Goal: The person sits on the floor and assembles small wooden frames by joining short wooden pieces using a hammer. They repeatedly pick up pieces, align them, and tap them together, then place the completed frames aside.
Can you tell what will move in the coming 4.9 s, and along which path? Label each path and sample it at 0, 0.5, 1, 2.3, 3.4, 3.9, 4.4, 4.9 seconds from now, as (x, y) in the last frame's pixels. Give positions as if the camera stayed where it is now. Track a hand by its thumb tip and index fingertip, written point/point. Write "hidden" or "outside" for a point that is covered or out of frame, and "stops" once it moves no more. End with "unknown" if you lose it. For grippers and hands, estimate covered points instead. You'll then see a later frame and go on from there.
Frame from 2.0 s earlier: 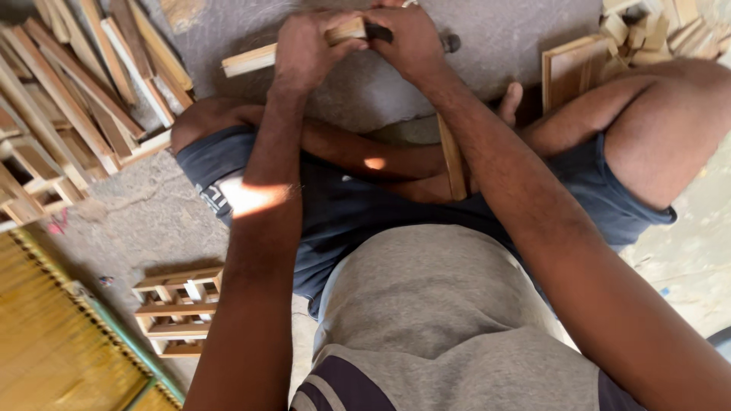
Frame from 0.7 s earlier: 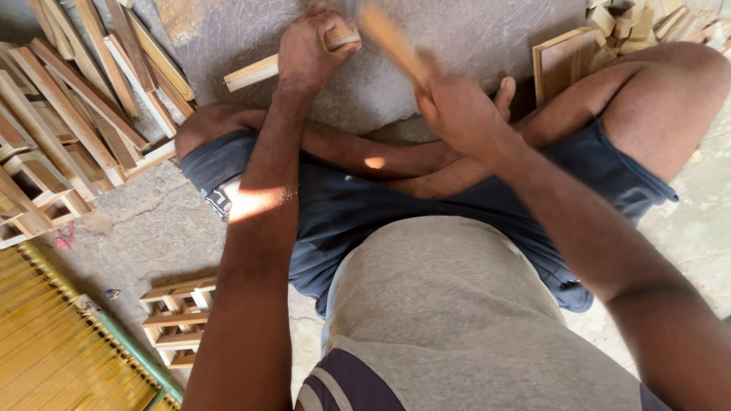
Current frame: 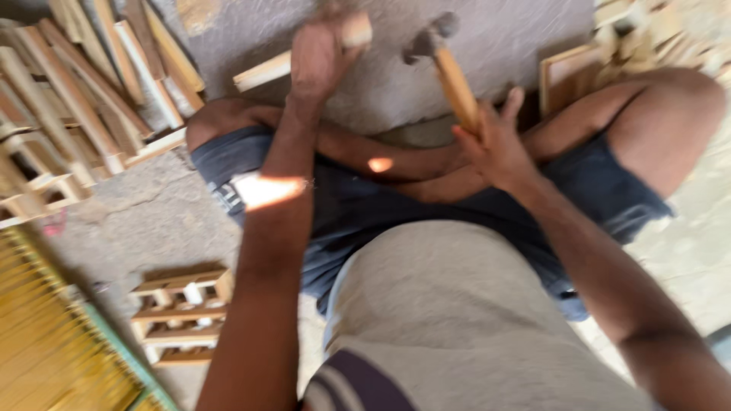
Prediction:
ball-peen hammer with wooden handle: (452, 82) (456, 154) (456, 154) (456, 154) (429, 42) (444, 31) (463, 106) (467, 113)
pale wooden slat: (295, 60) (374, 50) (432, 43) (342, 38) (338, 47) (325, 50) (337, 29) (335, 45)
small wooden block: (355, 30) (301, 32) hidden (270, 57) (267, 62) (259, 65) (268, 48) (269, 53)
small wooden block: hidden hidden hidden (374, 30) (382, 30) (375, 30) (402, 7) (404, 16)
left hand: (354, 40)/(338, 24) (301, 46)/(282, 54) (376, 51)/(367, 20) (383, 46)/(380, 14) (383, 51)/outside (386, 47)/outside (259, 56)/(263, 35) (188, 35)/(163, 35)

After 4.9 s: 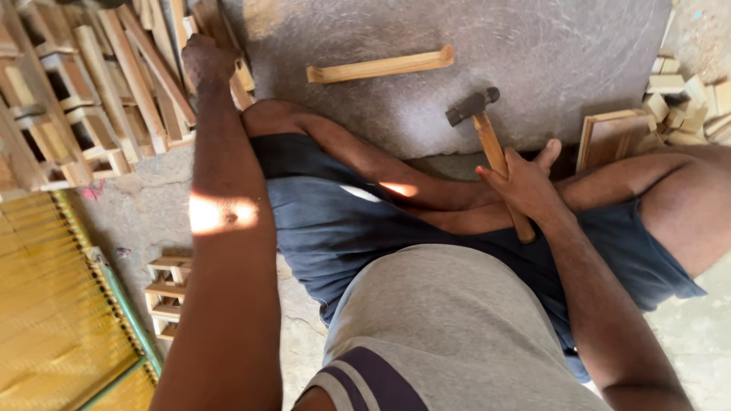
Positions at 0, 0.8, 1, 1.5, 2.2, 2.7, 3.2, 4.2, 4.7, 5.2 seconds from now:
ball-peen hammer with wooden handle: (495, 154) (494, 166) (494, 166) (494, 166) (482, 163) (473, 155) (547, 141) (487, 132) (475, 129) (467, 133)
pale wooden slat: (380, 67) (380, 67) (380, 67) (380, 67) (367, 83) (373, 81) (360, 85) (370, 92) stops
small wooden block: (313, 74) (313, 74) (313, 74) (313, 74) (308, 86) (308, 86) (304, 87) hidden hidden hidden
small wooden block: (447, 55) (447, 55) (447, 55) hidden hidden hidden hidden (426, 83) (423, 90) (419, 89)
brown wooden slat: (219, 63) (399, 76) (441, 112) (410, 77) (391, 70) (394, 72) (382, 72) (383, 86) stops
left hand: (240, 52)/(218, 50) (410, 123)/(419, 83) (394, 75)/(392, 45) (466, 82)/(464, 54) (435, 75)/(436, 41) (433, 69)/(432, 44) (432, 72)/(428, 3) (435, 98)/(437, 66) (435, 98)/(438, 67) (432, 98)/(428, 75)
right hand: (482, 171)/(504, 167) (446, 152)/(457, 128) (501, 155)/(509, 136) (548, 145)/(572, 112) (480, 170)/(486, 138) (469, 167)/(477, 155) (522, 141)/(541, 109) (478, 155)/(485, 167) (468, 152)/(468, 158) (463, 154)/(468, 161)

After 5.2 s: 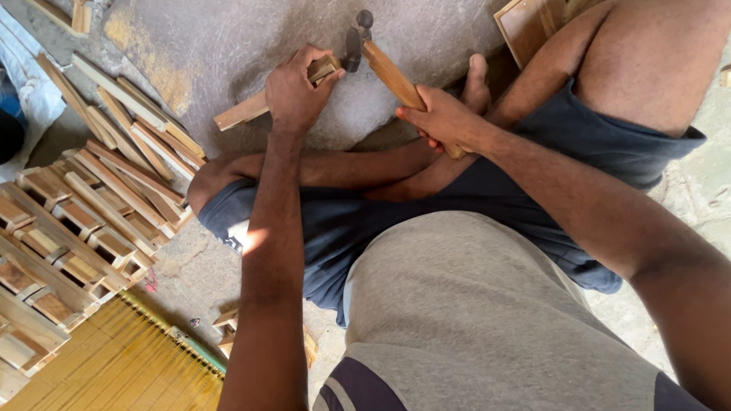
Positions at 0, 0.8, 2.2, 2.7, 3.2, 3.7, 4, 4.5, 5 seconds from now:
ball-peen hammer with wooden handle: (401, 87) (400, 82) (430, 99) (432, 132) stops
pale wooden slat: (278, 100) (280, 104) (276, 108) (294, 187) (229, 353) (249, 355) (244, 340) stops
small wooden block: hidden hidden (237, 124) (209, 269) (193, 354) (216, 354) (221, 345) stops
small wooden block: (328, 72) (332, 71) hidden hidden (264, 330) (281, 319) (279, 322) (276, 327) (276, 327)
brown wooden slat: (276, 94) (281, 92) (279, 92) (294, 181) (222, 332) (241, 327) stops
left hand: (343, 74)/(326, 56) (339, 73)/(329, 55) (348, 69)/(343, 54) (267, 210)/(260, 175) (209, 331)/(212, 363) (240, 350)/(248, 383) (226, 295)/(206, 316) (223, 208)/(219, 202) (96, 224)/(91, 197)
right hand: (397, 112)/(411, 115) (394, 114)/(401, 117) (425, 116)/(439, 97) (311, 230)/(297, 175) (313, 210)/(307, 196) (350, 165)/(347, 154) (370, 151)/(366, 137) (471, 134)/(465, 114) (410, 135)/(399, 98)

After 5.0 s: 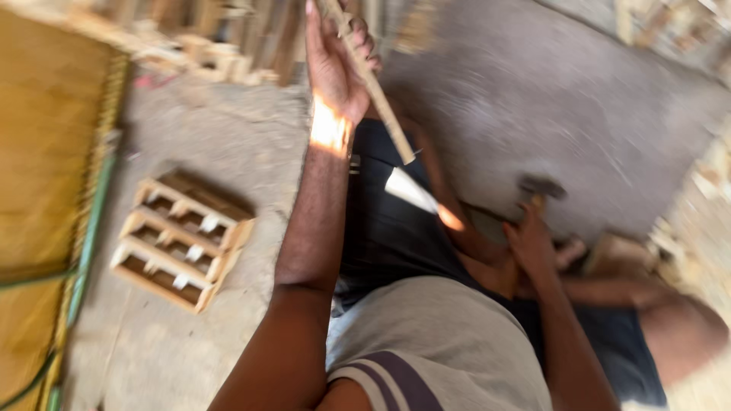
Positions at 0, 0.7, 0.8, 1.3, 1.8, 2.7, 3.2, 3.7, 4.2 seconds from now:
ball-peen hammer with wooden handle: (523, 237) (523, 237) (523, 237) (523, 237) (523, 237) (523, 237) (523, 237) (635, 278) (536, 200)
light wooden slat: (368, 78) (464, 119) (464, 122) (476, 113) (485, 102) (460, 106) (465, 105) (459, 107) (459, 75)
small pale wooden block: hidden hidden hidden (716, 176) (722, 172) (508, 123) (505, 123) (502, 126) hidden
left hand: (314, 21)/(343, 6) (494, 58)/(518, 71) (484, 61)/(498, 74) (488, 45)/(496, 60) (486, 34)/(519, 43) (506, 140)/(518, 119) (508, 138)/(518, 121) (505, 137)/(514, 122) (466, 30)/(470, 7)
right hand: (504, 225)/(523, 200) (540, 246)/(551, 222) (580, 256)/(583, 235) (709, 186)/outside (721, 170)/(722, 172) (510, 141)/(521, 125) (538, 172)/(578, 160) (579, 240)/(595, 233) (532, 240)/(531, 237)

